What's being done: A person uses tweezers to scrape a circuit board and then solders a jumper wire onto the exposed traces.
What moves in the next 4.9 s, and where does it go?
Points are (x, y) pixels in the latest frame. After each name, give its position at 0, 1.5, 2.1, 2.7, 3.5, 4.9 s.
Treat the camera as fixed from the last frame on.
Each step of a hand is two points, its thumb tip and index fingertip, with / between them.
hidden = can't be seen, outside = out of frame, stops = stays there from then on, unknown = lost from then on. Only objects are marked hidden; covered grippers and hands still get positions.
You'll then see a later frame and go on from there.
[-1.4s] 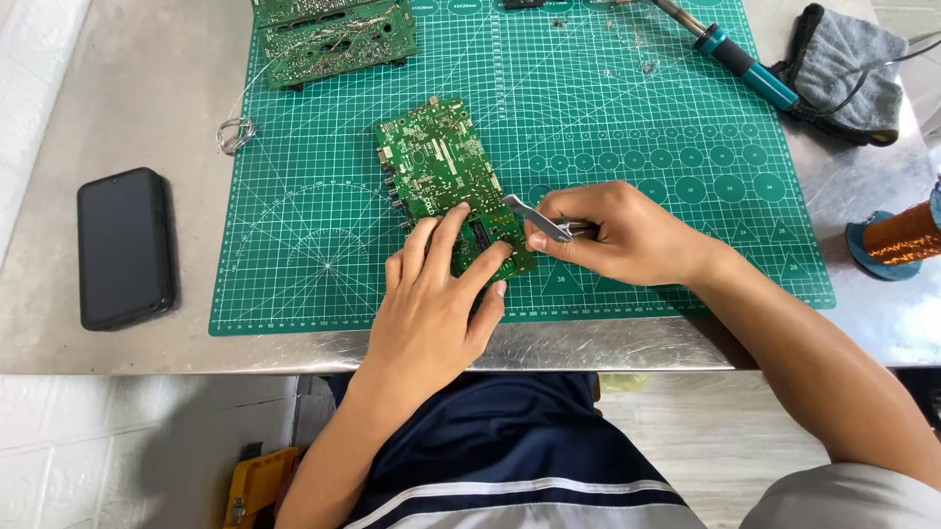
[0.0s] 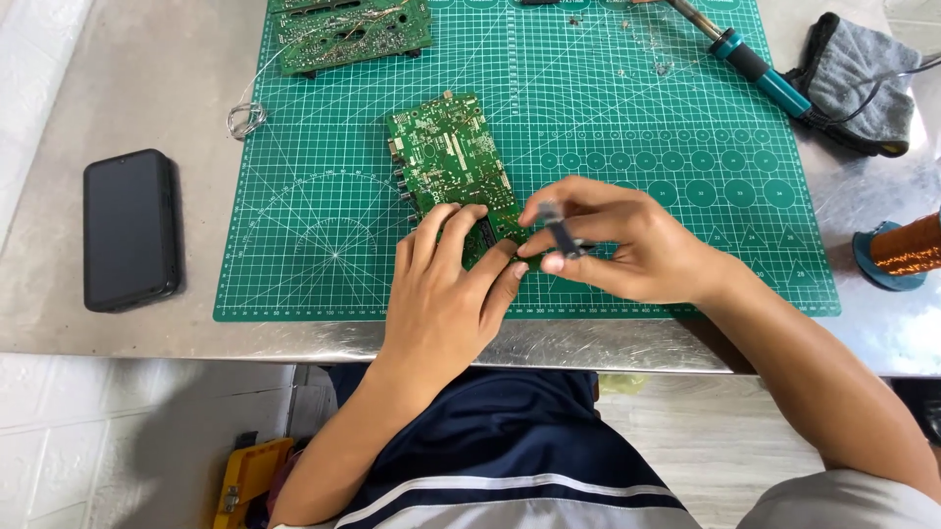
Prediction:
metal tweezers: (562, 238) (644, 196) (609, 164) (598, 161) (599, 159) (590, 242)
left hand: (519, 265)/(510, 255) (495, 245)/(500, 242) (495, 237)/(497, 237) (491, 235)/(496, 234) (491, 233)/(493, 232) (289, 123)/(271, 85)
right hand: (539, 260)/(524, 256) (562, 218)/(547, 220) (556, 188)/(544, 208) (544, 191)/(541, 207) (546, 181)/(542, 202) (846, 46)/(829, 45)

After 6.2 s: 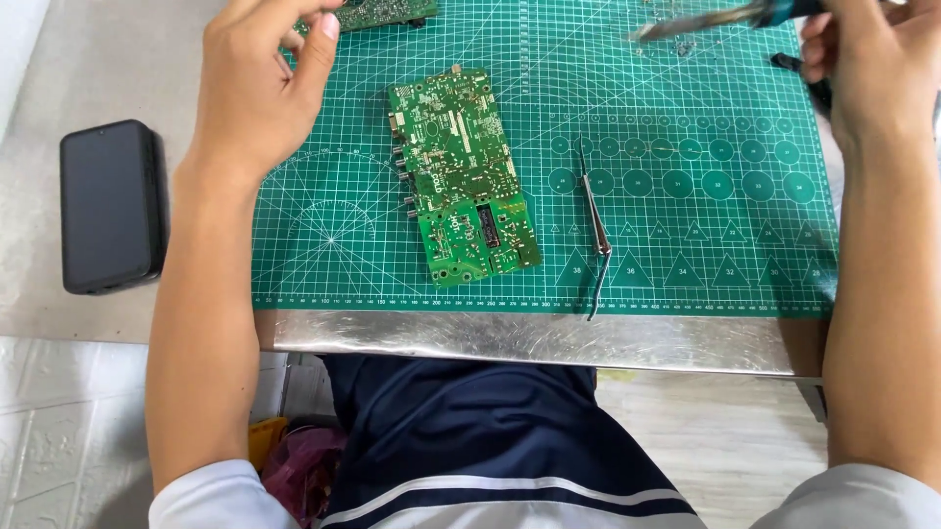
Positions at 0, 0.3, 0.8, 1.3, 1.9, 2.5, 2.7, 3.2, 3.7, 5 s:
teal soldering iron: (787, 9) (668, 97) (647, 114) (647, 115) (649, 118) (649, 125) (651, 129) (671, 151) (671, 131) (647, 118)
left hand: (326, 15)/outside (353, 57)/(364, 62) (360, 63)/(369, 65) (360, 63)/(372, 65) (360, 59)/(360, 86) (365, 59)/(356, 90) (364, 60)/(356, 93) (362, 69)/(370, 78) stops
right hand: outside/(837, 15) (689, 63)/(692, 64) (662, 82)/(672, 81) (665, 81)/(674, 81) (669, 83)/(679, 83) (673, 93)/(684, 87) (673, 100)/(689, 96) (674, 154)/(685, 148) (696, 119)/(705, 106) (664, 87)/(673, 87)

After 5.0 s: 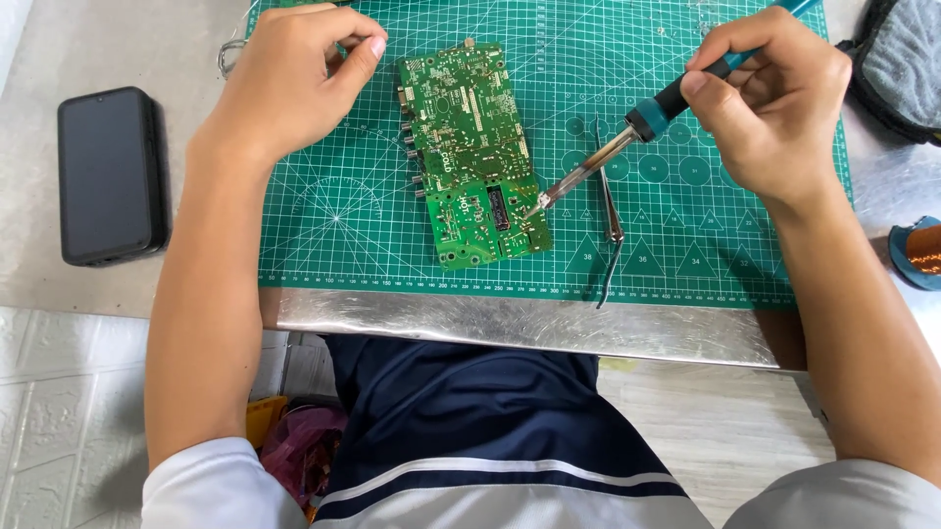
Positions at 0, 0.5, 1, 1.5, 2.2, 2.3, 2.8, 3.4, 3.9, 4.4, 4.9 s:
teal soldering iron: (669, 101) (668, 101) (653, 101) (657, 101) (661, 100) (661, 100) (659, 101) (656, 105) (656, 104) (681, 81) (680, 75)
right hand: (691, 68)/(701, 68) (689, 76)/(699, 69) (669, 79)/(676, 75) (674, 82)/(679, 72) (679, 75)/(687, 67) (678, 74)/(684, 67) (678, 76)/(683, 70) (670, 82)/(677, 77) (669, 83)/(676, 75) (703, 59)/(704, 53) (703, 54)/(706, 52)

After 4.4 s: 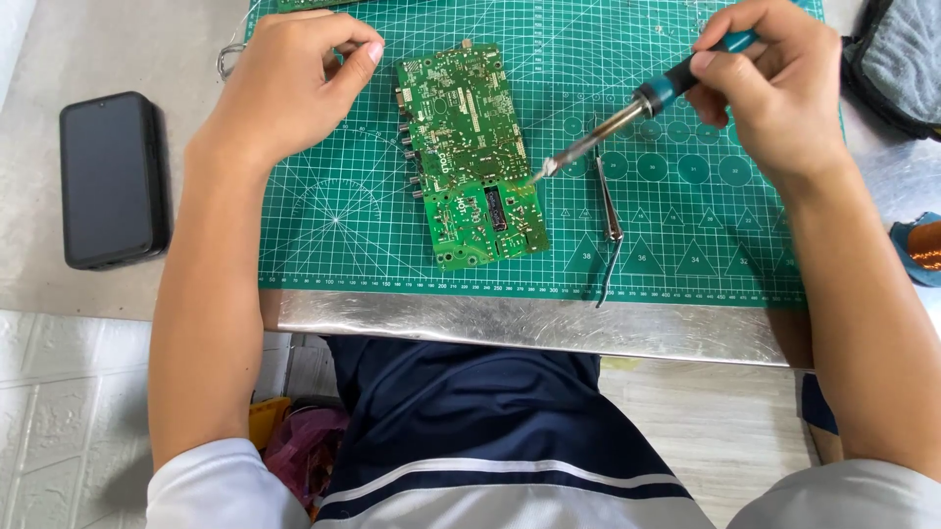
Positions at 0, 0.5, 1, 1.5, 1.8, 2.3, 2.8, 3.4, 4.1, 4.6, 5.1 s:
teal soldering iron: (678, 79) (677, 73) (675, 77) (677, 79) (659, 105) (656, 103) (654, 103) (659, 104) (657, 103) (659, 105) (764, 7)
right hand: (700, 57)/(701, 52) (700, 52)/(702, 50) (695, 53)/(703, 48) (698, 52)/(707, 50) (676, 83)/(685, 73) (671, 82)/(674, 78) (669, 81)/(676, 76) (679, 89)/(683, 77) (662, 82)/(670, 83) (657, 85)/(673, 82) outside/(810, 20)

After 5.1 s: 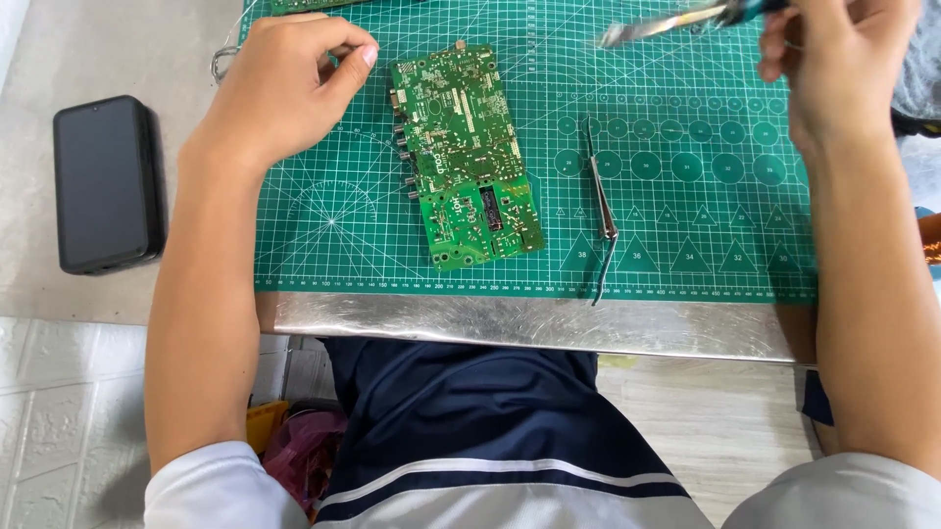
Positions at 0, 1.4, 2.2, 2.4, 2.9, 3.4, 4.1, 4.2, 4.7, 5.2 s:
green circuit board with ports: (465, 156) (465, 156) (465, 156) (465, 156) (465, 156) (465, 156) (463, 153) (463, 154) (459, 183) (454, 210)
teal soldering iron: (750, 6) (789, 14) (776, 12) (779, 1) stops
left hand: (365, 53)/(375, 71) (363, 56)/(372, 71) (363, 57)/(372, 71) (361, 57)/(370, 72) (412, 131)/(405, 153) (481, 253)/(483, 228) (491, 245)/(506, 198) (493, 246)/(488, 163) (426, 301)/(512, 172) (512, 285)/(523, 160)
right hand: outside/(798, 18) (785, 31)/(784, 34) (772, 31)/(789, 19) (784, 23)/(796, 9) (501, 224)/(486, 208) (523, 192)/(513, 190) (559, 224)/(548, 224) (562, 224)/(550, 221) (562, 232)/(546, 229) (566, 180)/(559, 177)

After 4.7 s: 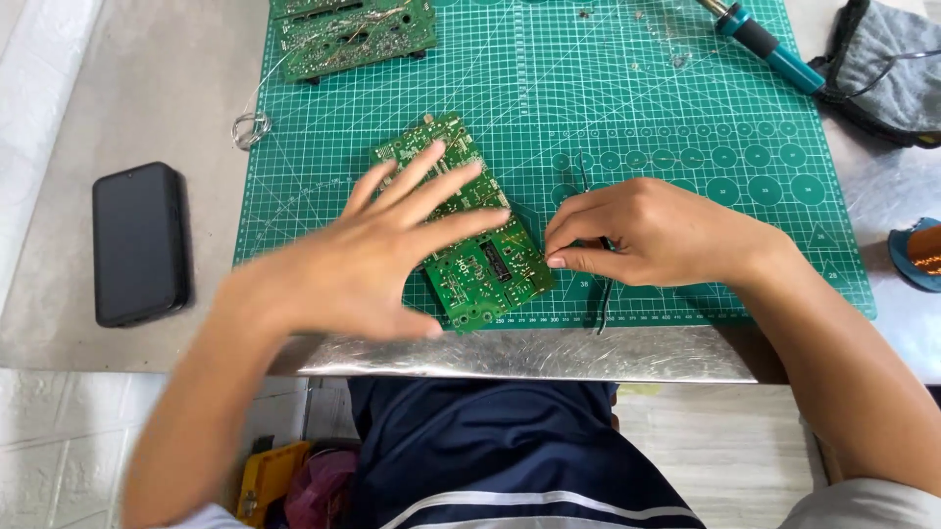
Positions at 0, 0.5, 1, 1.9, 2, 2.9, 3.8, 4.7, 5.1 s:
green circuit board with ports: (462, 223) (458, 248) (456, 260) (458, 259) (458, 258) (453, 257) (454, 255) (448, 250) (449, 250)
left hand: (434, 338)/(508, 213) (515, 319)/(519, 201) (520, 320)/(529, 216) (528, 312)/(522, 210) (527, 312)/(524, 208) (525, 303)/(514, 198) (524, 303)/(528, 203) (519, 299)/(513, 207) (520, 297)/(525, 201)
right hand: (559, 267)/(544, 264) (560, 217)/(554, 214) (554, 207)/(548, 205) (548, 216)/(548, 221) (546, 219)/(546, 225) (548, 216)/(537, 222) (544, 195)/(534, 191) (536, 182)/(538, 173) (525, 178)/(534, 167)

